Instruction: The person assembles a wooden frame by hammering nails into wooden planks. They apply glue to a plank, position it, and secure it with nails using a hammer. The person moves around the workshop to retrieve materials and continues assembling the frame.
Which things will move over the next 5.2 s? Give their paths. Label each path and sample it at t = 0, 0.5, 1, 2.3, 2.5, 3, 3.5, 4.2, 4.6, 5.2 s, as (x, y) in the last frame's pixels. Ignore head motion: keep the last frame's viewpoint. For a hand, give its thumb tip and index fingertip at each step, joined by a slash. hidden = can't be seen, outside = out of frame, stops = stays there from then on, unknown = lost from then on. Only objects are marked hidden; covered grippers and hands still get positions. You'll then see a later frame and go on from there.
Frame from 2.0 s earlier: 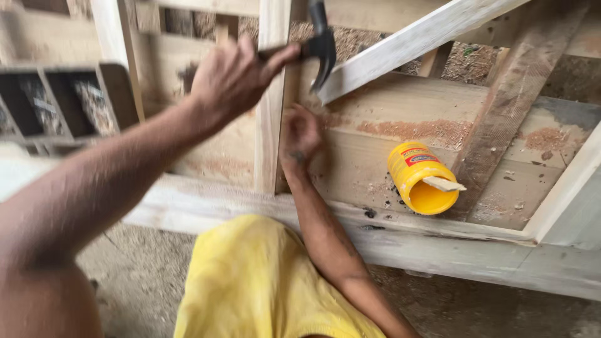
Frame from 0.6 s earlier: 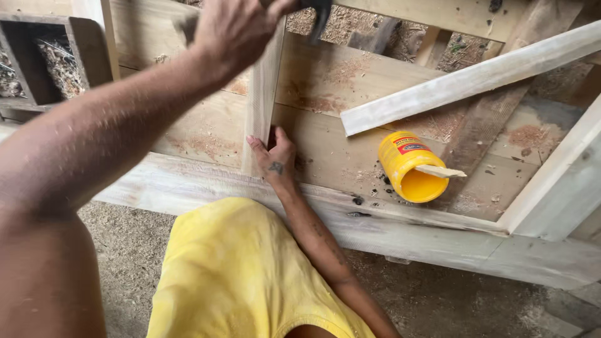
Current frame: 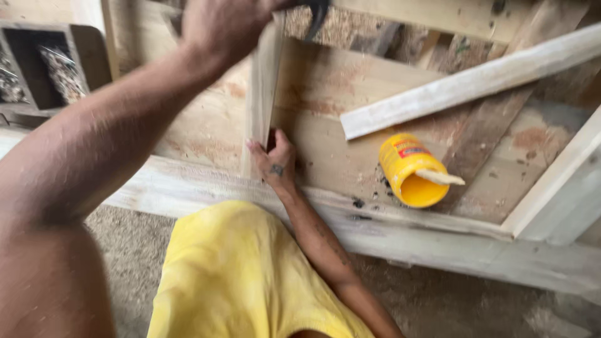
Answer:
claw hammer: (277, 8) (305, 69) hidden (215, 5) outside (229, 17) (222, 17) outside (184, 43) (203, 177)
left hand: (275, 31)/(314, 18) (280, 51)/(305, 35) (281, 65)/(317, 49) outside/(257, 1) outside (256, 2)/(286, 13) (245, 9)/(271, 16) outside (226, 64)/(230, 72) (195, 204)/(196, 178)
right hand: (250, 141)/(262, 133) (248, 141)/(259, 133) (249, 140)/(264, 137) outside outside outside outside outside outside (304, 177)/(305, 181)

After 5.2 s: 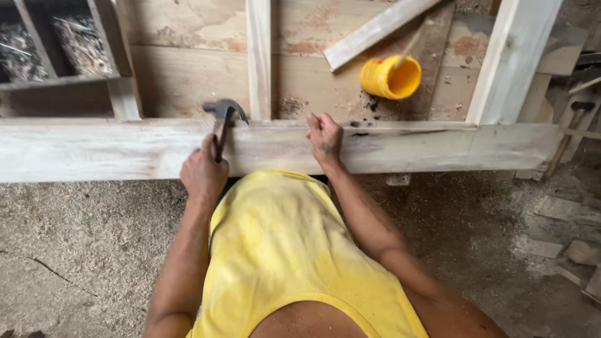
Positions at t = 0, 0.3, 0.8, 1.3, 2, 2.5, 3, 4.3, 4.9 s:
claw hammer: (222, 131) (220, 118) (218, 124) stops
thin pale wooden slat: (394, 19) (394, 19) (394, 19) (405, 13) (345, 22) (316, 41) stops
wooden compartment box of nails: (42, 45) (42, 45) (42, 45) (42, 45) (42, 45) (42, 45) hidden hidden (206, 93)
left hand: (216, 164)/(212, 140) (222, 140)/(212, 127) (345, 76)/(334, 53) (352, 74)/(332, 53) (338, 88)/(323, 88) (296, 81)/(264, 63) unknown
right hand: (309, 116)/(309, 123) (379, 137)/(383, 131) (396, 119)/(412, 108) (395, 118)/(402, 111) (389, 113)/(391, 108) (395, 115)/(397, 109) (365, 114)/(365, 116) (350, 124)/(346, 121) (342, 103)/(338, 99)

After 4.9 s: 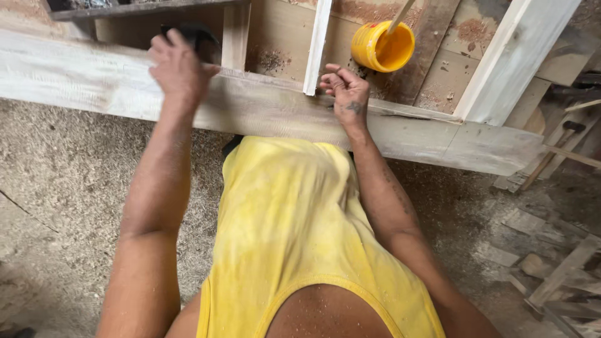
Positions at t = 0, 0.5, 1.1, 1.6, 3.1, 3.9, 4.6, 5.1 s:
claw hammer: (193, 42) (208, 99) (299, 85) (295, 78) (297, 66) (248, 93) (223, 113) (223, 113)
thin pale wooden slat: (319, 39) (318, 47) (317, 35) (318, 34) (318, 21) (324, 17) outside (330, 20)
left hand: (222, 67)/(179, 32) (216, 108)/(214, 106) (298, 105)/(296, 54) (295, 94)/(295, 43) (304, 54)/(310, 47) (253, 113)/(244, 99) unknown
right hand: (330, 74)/(327, 69) (313, 79)/(309, 80) (311, 81)/(311, 81) (310, 81)/(311, 79) (301, 76)/(311, 70) (322, 62)/(324, 45) (321, 37)/(333, 35) (320, 40)/(338, 32)

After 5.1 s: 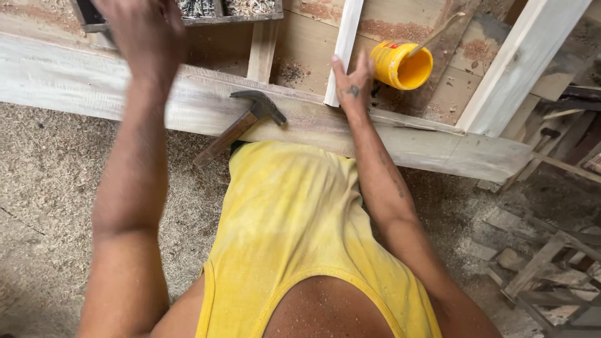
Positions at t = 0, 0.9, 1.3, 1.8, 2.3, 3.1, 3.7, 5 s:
claw hammer: (240, 125) (242, 126) (303, 91) (330, 83) (326, 70) (322, 54) (314, 60) (239, 109)
thin pale wooden slat: (347, 39) (337, 60) (336, 59) (331, 78) (332, 63) (331, 68) (331, 74) (345, 18)
right hand: (337, 58)/(353, 51) (336, 87)/(332, 88) (329, 89)/(326, 88) (331, 89)/(329, 89) (327, 90)/(328, 92) (321, 83)/(328, 81) (330, 81)/(333, 81) (332, 38)/(335, 27)

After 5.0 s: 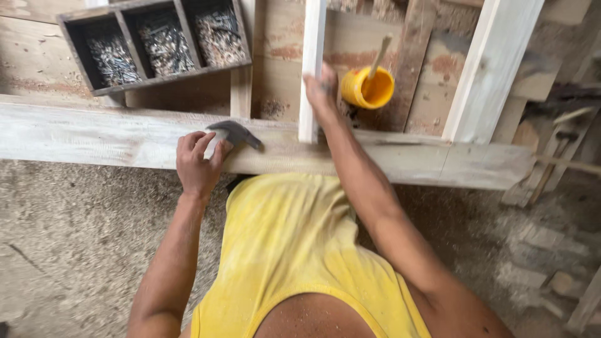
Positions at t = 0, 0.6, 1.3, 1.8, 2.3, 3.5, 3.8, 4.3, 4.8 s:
claw hammer: (224, 146) (217, 149) (217, 149) (217, 149) (217, 149) (217, 149) (222, 149) (241, 135) (279, 104)
thin pale wooden slat: (313, 56) (305, 49) (323, 36) (318, 43) (297, 65) (307, 78) (307, 88) (307, 89) (304, 97)
left hand: (226, 141)/(216, 130) (290, 106)/(282, 71) unknown
right hand: (304, 75)/(306, 66) (293, 112)/(305, 86) (305, 93)/(312, 75) (307, 90)/(328, 77) (308, 122)/(297, 113) (305, 111)/(303, 110) (301, 121)/(300, 120) stops

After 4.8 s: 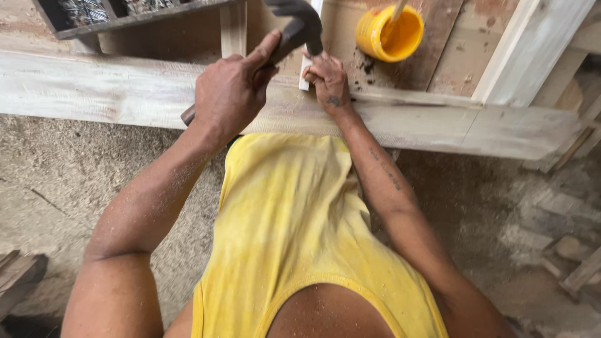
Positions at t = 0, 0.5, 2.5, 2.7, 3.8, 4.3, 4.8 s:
claw hammer: (272, 54) (269, 51) (270, 55) (271, 42) (226, 105) stops
thin pale wooden slat: (311, 42) (314, 8) (307, 58) (308, 50) (322, 1) outside outside
left hand: (275, 74)/(278, 39) (275, 59)/(280, 30) (274, 47)/(272, 40) (276, 56)/(281, 39) (323, 59)/(308, 58) unknown
right hand: (304, 73)/(307, 70) (304, 76)/(308, 72) (320, 57)/(319, 59) (304, 68)/(309, 68) (326, 41)/(335, 17) (316, 48)/(331, 11) (318, 57)/(313, 43)

